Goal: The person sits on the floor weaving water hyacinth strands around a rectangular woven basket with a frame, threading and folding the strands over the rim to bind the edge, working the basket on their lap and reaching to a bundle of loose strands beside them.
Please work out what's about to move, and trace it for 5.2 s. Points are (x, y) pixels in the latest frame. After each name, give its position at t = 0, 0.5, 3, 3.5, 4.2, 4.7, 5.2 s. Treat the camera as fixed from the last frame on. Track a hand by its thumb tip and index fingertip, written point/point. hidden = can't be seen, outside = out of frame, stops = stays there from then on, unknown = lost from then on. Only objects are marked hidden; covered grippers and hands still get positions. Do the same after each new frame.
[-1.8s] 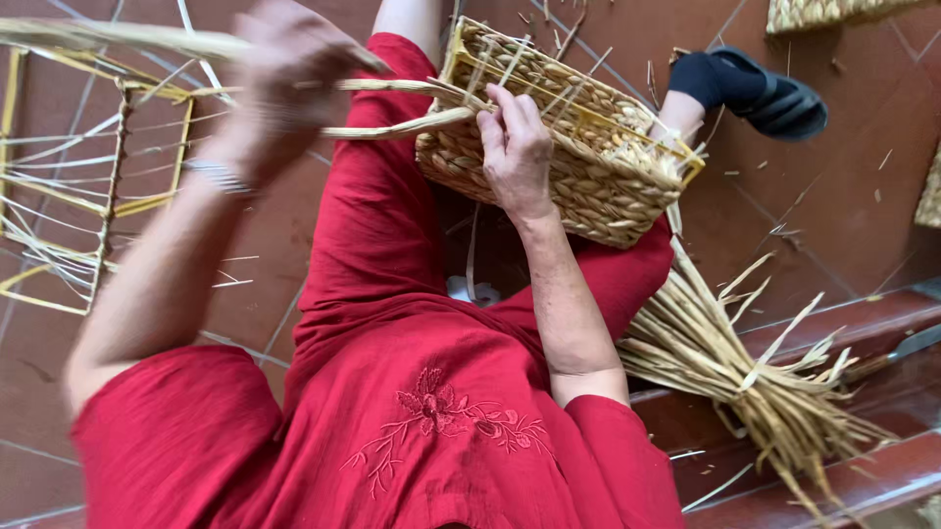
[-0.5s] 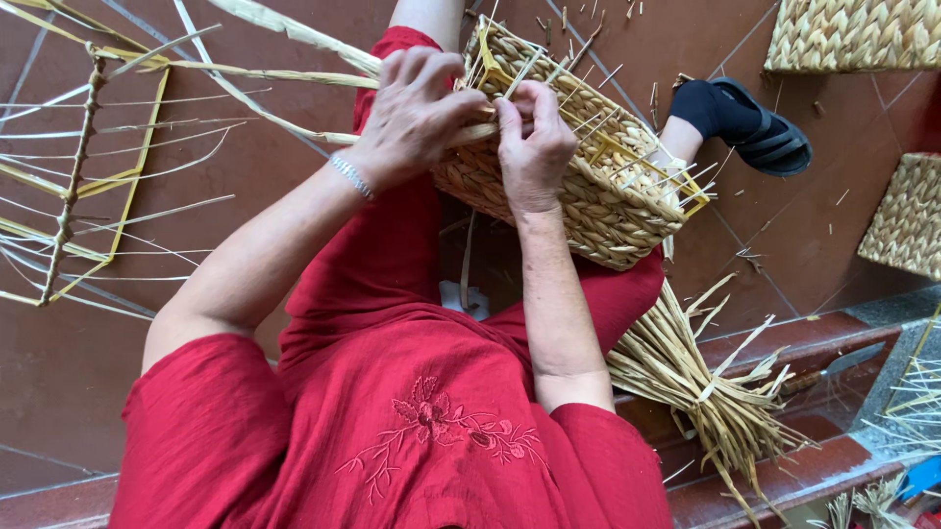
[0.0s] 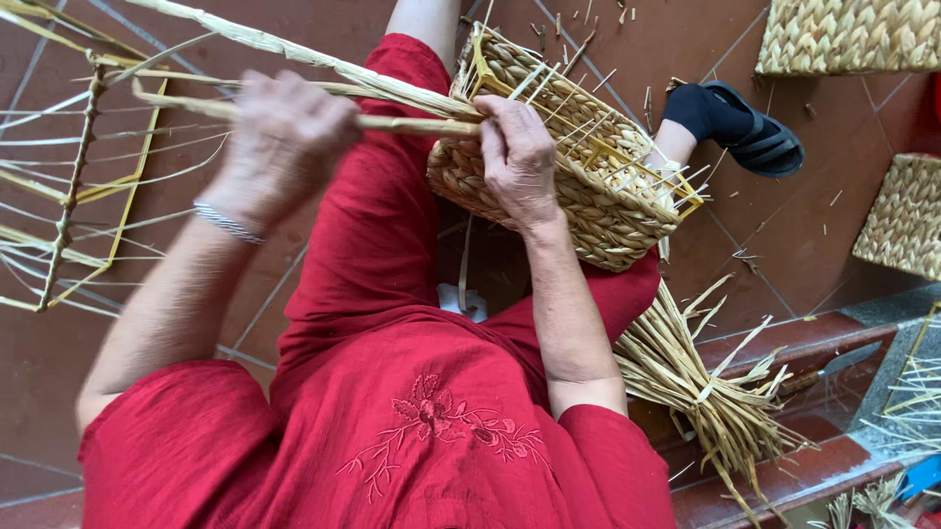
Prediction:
rectangular woven basket with yellow frame: (565, 150) (567, 151) (585, 159) stops
water hyacinth weaving strands: (353, 106) (353, 112) (408, 81) (395, 87) (379, 118) (358, 117) (372, 80)
right hand: (485, 122)/(480, 103) (487, 138)/(490, 123) (514, 129)/(531, 115) (506, 122)/(518, 124) (510, 128)/(504, 113) (499, 127)/(496, 115) (482, 113)/(503, 114)

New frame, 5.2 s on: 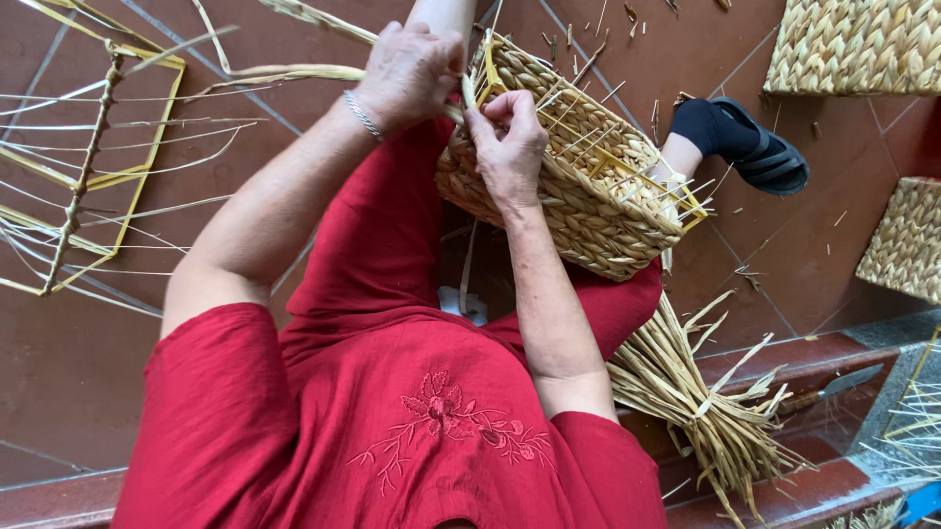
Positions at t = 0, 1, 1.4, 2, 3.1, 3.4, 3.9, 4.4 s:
rectangular woven basket with yellow frame: (568, 159) (562, 223) (570, 277) (554, 261) (567, 274) stops
water hyacinth weaving strands: (360, 71) (499, 286) (514, 327) (508, 344) (510, 363) (519, 353) (507, 312) (580, 298)
left hand: (455, 74)/(454, 68) (472, 237)/(471, 185) (496, 280)/(508, 244) (602, 280)/(591, 271) (551, 274)/(567, 262) (548, 277)/(576, 274) (528, 322)/(538, 302) (599, 265)/(607, 234)
right hand: (471, 109)/(492, 111) (659, 258)/(668, 253) (646, 304)/(655, 293) (650, 304)/(654, 302) (623, 309)/(632, 306) (631, 284)/(659, 282) (622, 309)/(632, 296) (600, 328)/(617, 327)

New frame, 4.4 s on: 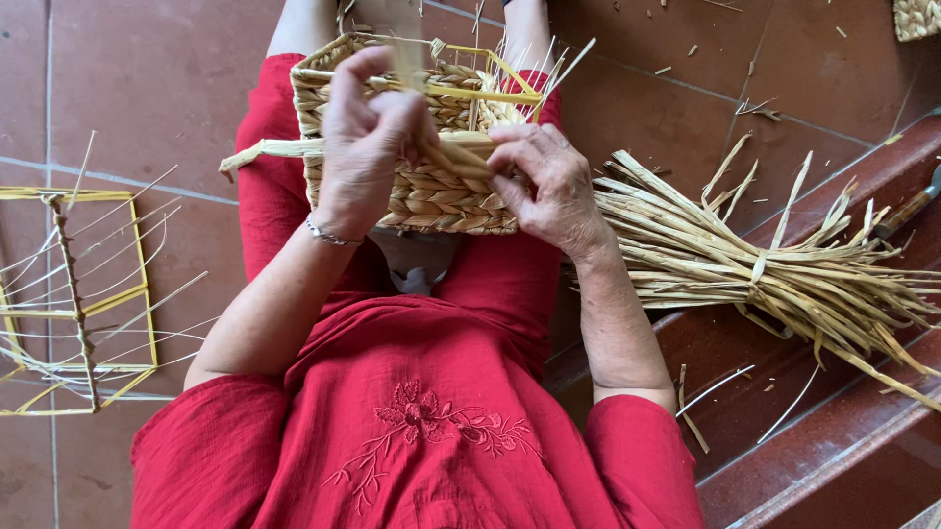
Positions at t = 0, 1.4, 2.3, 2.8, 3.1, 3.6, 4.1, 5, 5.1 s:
rectangular woven basket with yellow frame: (418, 135) (424, 125) (422, 106) (418, 119) stops
water hyacinth weaving strands: (434, 150) (537, 86) (418, 95) (437, 110) (450, 120) (417, 122) (408, 111) (441, 151) (432, 171)
left hand: (409, 98)/(402, 66) (446, 95)/(483, 85) (419, 42)/(406, 30) unknown
right hand: (495, 180)/(501, 164) (498, 183)/(497, 159) (493, 130)/(505, 107) (561, 136)/(575, 112) (521, 142)/(550, 95) (513, 129)/(534, 86) (531, 131)/(555, 106) (483, 195)/(469, 192) (473, 194)/(446, 190)

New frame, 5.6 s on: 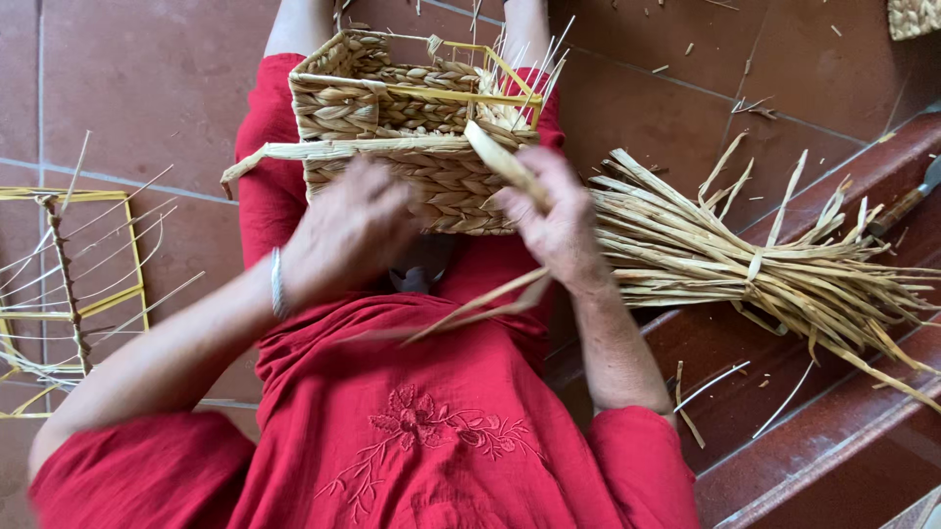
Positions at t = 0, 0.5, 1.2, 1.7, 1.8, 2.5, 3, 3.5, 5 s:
rectangular woven basket with yellow frame: (415, 132) (418, 133) (423, 134) (392, 161) (397, 168) (399, 188) (395, 186) stops
water hyacinth weaving strands: (522, 179) (517, 136) (532, 144) (487, 159) (482, 166) (477, 189) (472, 185) (466, 186) (521, 240)
left hand: (426, 239)/(422, 205) (421, 143)/(429, 137) (427, 109)/(441, 59) (424, 130)/(418, 124) (423, 137)/(416, 133) (466, 171)/(488, 143) (468, 155)/(487, 115) (445, 148)/(451, 144) (456, 163)/(466, 157)
right hand: (501, 189)/(511, 156) (550, 135)/(570, 149) (596, 175)/(595, 168) (493, 188)/(523, 152) (492, 188)/(515, 165) (488, 181)/(490, 161) (483, 192)/(491, 169) (464, 199)/(467, 188) (553, 312)/(558, 299)

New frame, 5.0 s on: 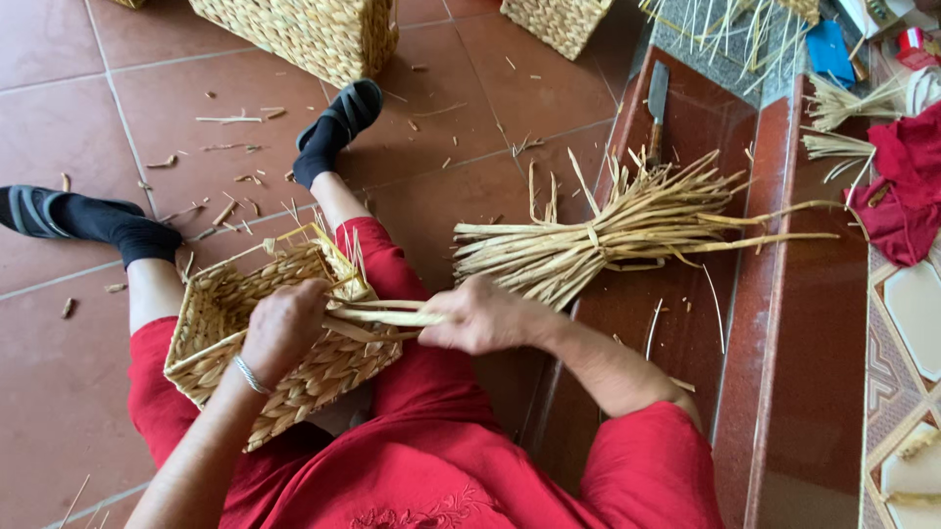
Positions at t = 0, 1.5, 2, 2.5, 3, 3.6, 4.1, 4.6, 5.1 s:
rectangular woven basket with yellow frame: (282, 338) (287, 319) (289, 315) (287, 316) (292, 311) (292, 316) stops
water hyacinth weaving strands: (390, 313) (400, 288) (384, 275) (402, 306) (401, 307) (409, 291) (419, 290) (387, 318) (377, 302)
left hand: (318, 297)/(324, 289) (347, 310)/(366, 275) (380, 307)/(362, 270) (360, 311)/(358, 291) (358, 292)/(354, 286) (357, 286)/(361, 282) (360, 294)/(361, 275) (360, 284)/(359, 272) (376, 276)/(355, 266)
right hand: (429, 341)/(429, 330) (411, 300)/(411, 278) (383, 255)/(387, 251) (372, 281)/(379, 270) (370, 292)/(396, 283) (447, 315)/(445, 302) (452, 268)/(449, 258) (379, 303)/(374, 288) (378, 279)/(365, 275)

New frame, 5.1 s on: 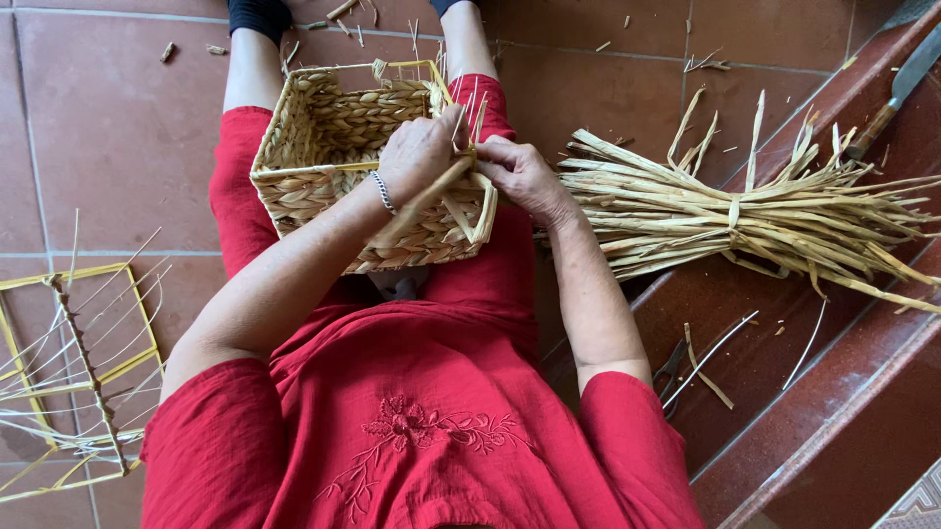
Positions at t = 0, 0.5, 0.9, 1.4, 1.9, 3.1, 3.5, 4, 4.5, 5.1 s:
rectangular woven basket with yellow frame: (368, 168) (368, 172) (370, 171) (368, 168) (372, 165) (372, 146) (368, 143) (299, 175) (375, 124) (399, 114)
water hyacinth weaving strands: (463, 188) (484, 183) (482, 171) (518, 174) (533, 184) (511, 151) (511, 182) (410, 235) (391, 241) (398, 212)
left hand: (474, 159)/(457, 137) (462, 168)/(467, 158) (448, 154)/(469, 150) (450, 167)/(467, 148) (446, 175)/(442, 162) (488, 165)/(482, 154) (494, 148)/(479, 153) (309, 209)/(300, 217) (266, 198)/(262, 199) (281, 186)/(276, 145)
right hand: (475, 163)/(464, 152) (493, 136)/(502, 146) (513, 104)/(518, 107) (598, 136)/(592, 130) (628, 138)/(620, 148) (526, 149)/(522, 145) (522, 156)/(516, 166) (445, 136)/(462, 120) (497, 133)/(506, 97) (434, 147)/(430, 122)

